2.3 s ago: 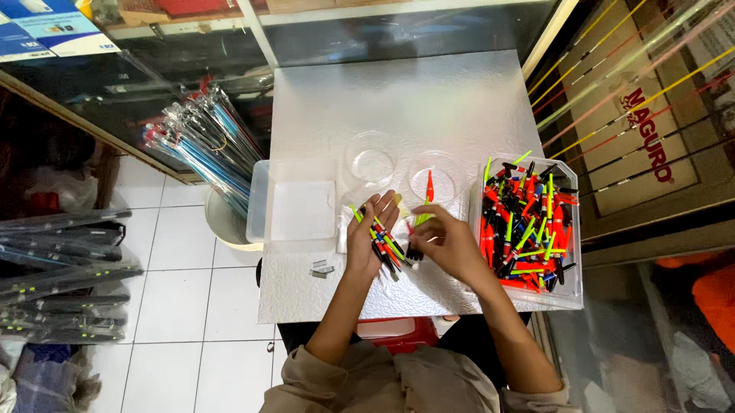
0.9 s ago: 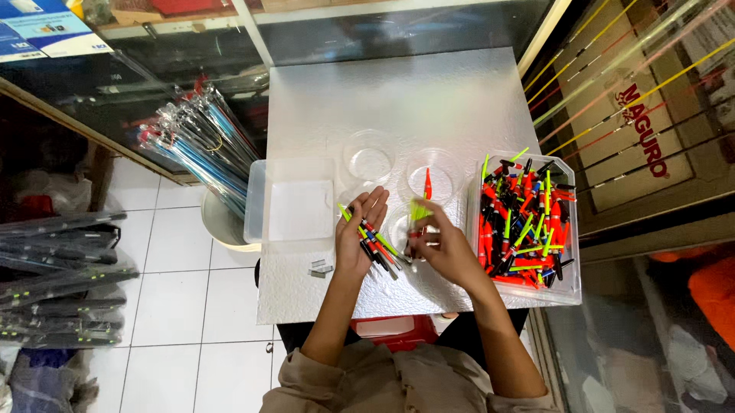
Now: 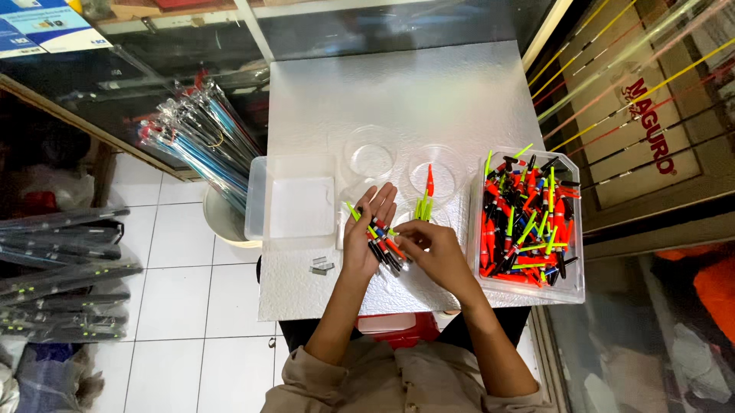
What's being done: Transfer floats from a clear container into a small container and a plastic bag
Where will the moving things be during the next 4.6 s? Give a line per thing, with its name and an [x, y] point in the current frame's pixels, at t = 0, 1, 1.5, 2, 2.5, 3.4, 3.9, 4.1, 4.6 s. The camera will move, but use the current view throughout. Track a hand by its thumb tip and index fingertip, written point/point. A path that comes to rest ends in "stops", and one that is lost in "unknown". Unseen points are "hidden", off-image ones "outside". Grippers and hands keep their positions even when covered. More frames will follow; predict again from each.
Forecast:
orange-tipped float with blue band: [385, 239] [377, 235] [383, 218] [387, 191] [393, 150] [385, 190] stops
bunch of green-tipped floats: [376, 237] [365, 239] [363, 241] [358, 245] [325, 230] [341, 233] [364, 237] stops
left hand: [367, 202]/[376, 187] [353, 201]/[356, 189] [356, 208]/[364, 197] [352, 211]/[362, 204] [332, 189]/[350, 196] [330, 195]/[344, 188] [347, 197]/[366, 183] [354, 197]/[375, 184] [356, 206]/[375, 196]
right hand: [396, 243]/[394, 230] [396, 248]/[394, 231] [418, 203]/[416, 196] [413, 175]/[409, 173] [410, 136]/[403, 137] [387, 173]/[385, 171] [378, 248]/[375, 244] [394, 253]/[394, 244] [427, 234]/[428, 203]

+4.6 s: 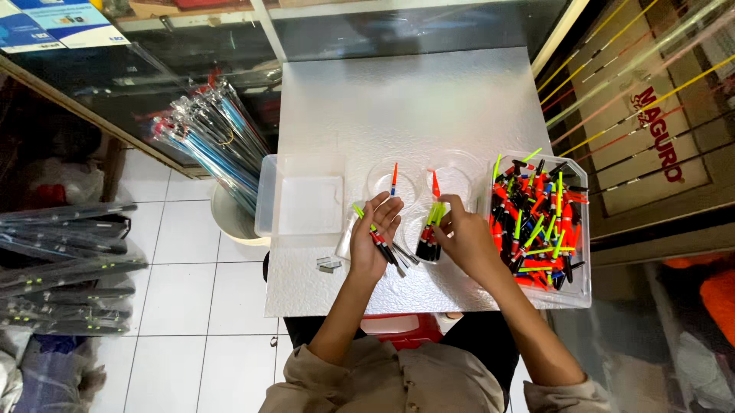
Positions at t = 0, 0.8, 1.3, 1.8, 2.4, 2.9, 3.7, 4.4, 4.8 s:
bunch of green-tipped floats: [377, 236] [397, 242] [383, 238] [402, 232] [442, 234] [484, 231] stops
left hand: [367, 203]/[385, 194] [389, 206]/[418, 193] [372, 205]/[394, 205] [391, 203]/[403, 213] [435, 225]/[435, 219] [564, 206]/[548, 191] [563, 214]/[539, 186] [564, 215]/[535, 194] [562, 217]/[542, 183]
right hand: [436, 232]/[437, 202] [403, 254]/[397, 239] [424, 232]/[435, 199] [433, 233]/[445, 204] [539, 266]/[547, 254] [618, 304]/[631, 295] [618, 302]/[629, 293] [614, 297]/[622, 287] [609, 288]/[617, 279]

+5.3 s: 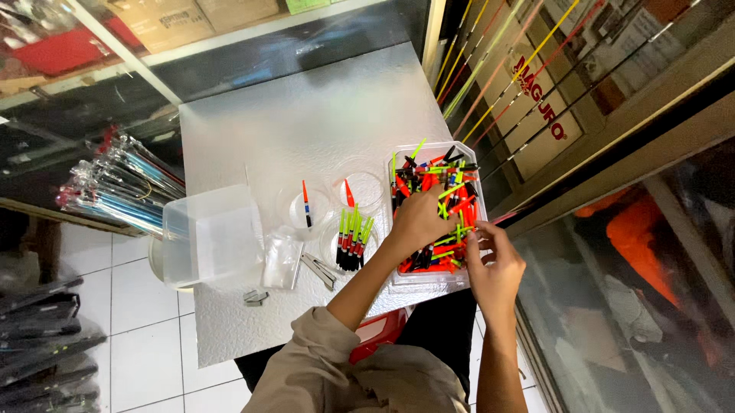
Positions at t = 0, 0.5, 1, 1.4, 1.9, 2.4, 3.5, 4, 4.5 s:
plump red-orange float: hidden hidden hidden hidden hidden hidden [385, 175] [401, 171] [361, 159]
handful of green-tipped floats: [446, 200] [442, 197] [428, 194] [433, 194] [428, 188] [446, 195] [400, 176] [412, 170] [378, 158]
left hand: [453, 213]/[441, 198] [450, 214]/[451, 192] [438, 203]/[440, 166] [445, 212]/[426, 153] [443, 186]/[437, 161] [470, 195]/[462, 160] [419, 162]/[414, 181] [429, 155]/[423, 177] [365, 133]/[384, 152]
right hand: [473, 233]/[476, 224] [465, 224]/[467, 214] [462, 222]/[463, 212] [451, 225]/[444, 221] [454, 223]/[449, 217] [466, 223]/[463, 217] [475, 223]/[470, 220] [424, 241]/[431, 227] [442, 229]/[443, 223]

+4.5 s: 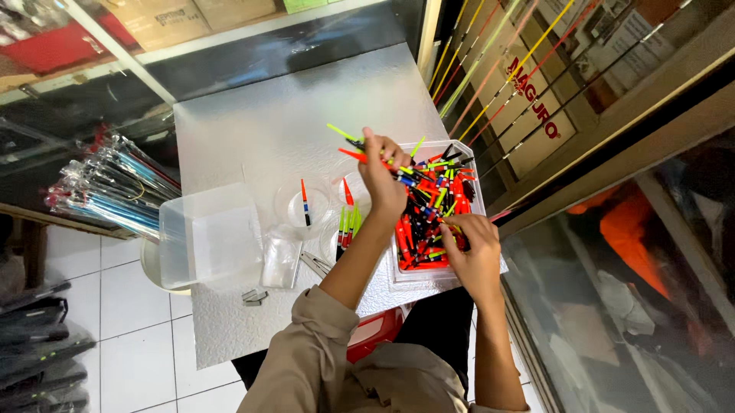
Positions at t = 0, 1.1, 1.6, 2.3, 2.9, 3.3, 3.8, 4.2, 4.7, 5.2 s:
orange-tipped float with blue band: [408, 181] [332, 303] [329, 304] [317, 314] [316, 314] [316, 299] [309, 302] [315, 304] [316, 306] [315, 327]
plump red-orange float: [362, 158] [287, 268] [281, 271] [274, 272] [276, 268] [271, 273] [265, 277] [275, 276] [274, 277] [309, 276]
handful of green-tipped floats: [379, 157] [307, 269] [298, 269] [293, 274] [297, 275] [289, 269] [282, 274] [291, 274] [293, 274] [315, 272]
left hand: [365, 132]/[384, 151] [303, 247]/[309, 251] [299, 248]/[299, 248] [284, 250]/[296, 254] [289, 251]/[307, 257] [283, 249]/[297, 239] [270, 254]/[287, 240] [283, 255]/[298, 242] [288, 255]/[300, 244] [335, 268]/[340, 278]
right hand: [442, 226]/[443, 221] [321, 276]/[321, 268] [309, 285]/[308, 272] [350, 223]/[357, 204] [334, 233]/[330, 226] [292, 282]/[294, 276] [364, 249]/[351, 219] [361, 228]/[364, 211] [346, 240]/[357, 202] [324, 249]/[319, 226]

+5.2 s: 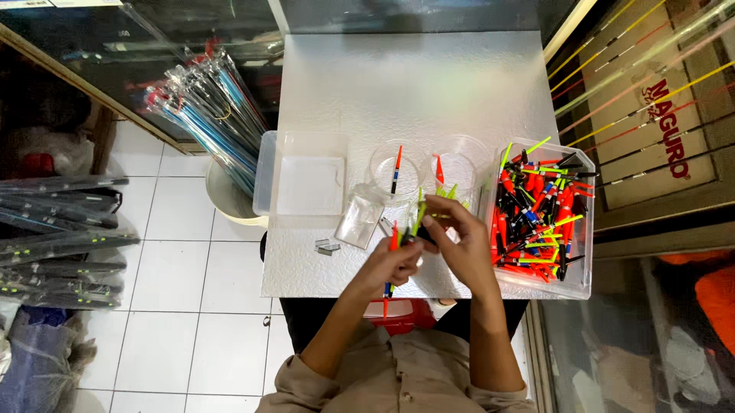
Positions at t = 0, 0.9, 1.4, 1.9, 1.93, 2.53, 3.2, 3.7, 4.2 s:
orange-tipped float with blue band: [388, 291] [380, 284] [386, 277] [393, 272] [393, 272] [386, 268] [388, 268] [402, 272] [389, 266]
plump red-orange float: [394, 241] [362, 233] [364, 233] [363, 231] [363, 231] [360, 230] [361, 231] [376, 229] [361, 230]
handful of green-tipped floats: [404, 239] [374, 249] [381, 246] [385, 242] [385, 242] [382, 238] [383, 238] [397, 241] [444, 219]
left hand: [423, 242]/[424, 252] [383, 223]/[397, 228] [385, 224]/[396, 210] [383, 216]/[396, 197] [382, 216]/[395, 197] [370, 211]/[388, 196] [374, 211]/[390, 194] [392, 213]/[407, 197] [372, 210]/[386, 200]
right hand: [424, 220]/[426, 196] [460, 204]/[472, 193] [467, 206]/[465, 197] [401, 257]/[397, 245] [401, 257]/[397, 245] [504, 199]/[494, 202] [451, 210]/[451, 201] [409, 261]/[405, 244] [449, 232]/[472, 180]

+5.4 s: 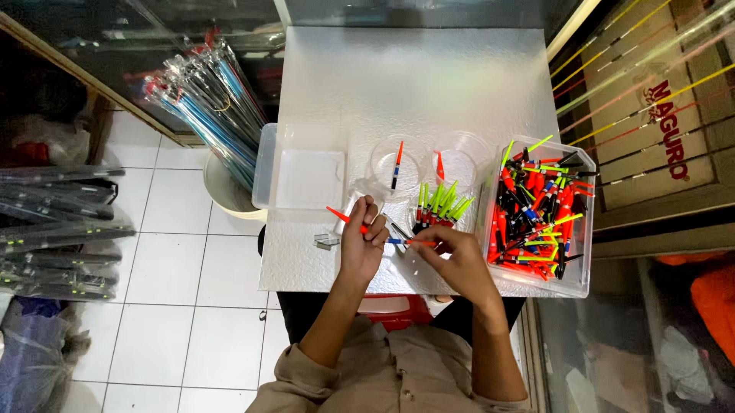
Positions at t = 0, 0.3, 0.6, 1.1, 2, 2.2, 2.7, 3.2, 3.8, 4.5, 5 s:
orange-tipped float with blue band: [401, 241] [433, 161] [410, 163] [404, 165] stops
plump red-orange float: [350, 221] [353, 216] [365, 219] [385, 192] [475, 158] [466, 165] [456, 170] stops
left hand: [361, 199]/[370, 200] [363, 202]/[377, 208] [358, 204]/[372, 209] [379, 189]/[384, 185] [404, 200]/[409, 191] [412, 207]/[415, 197] [461, 234]/[470, 226] [560, 271]/[572, 242] [563, 264]/[572, 254] [570, 251]/[574, 246] [566, 256]/[577, 197]
right hand: [413, 247]/[410, 237] [448, 145]/[445, 150] [416, 139]/[420, 145] [410, 153]/[419, 142] [490, 142]/[484, 142] [481, 147]/[476, 148] [585, 229]/[584, 223] [589, 277]/[591, 273] stops

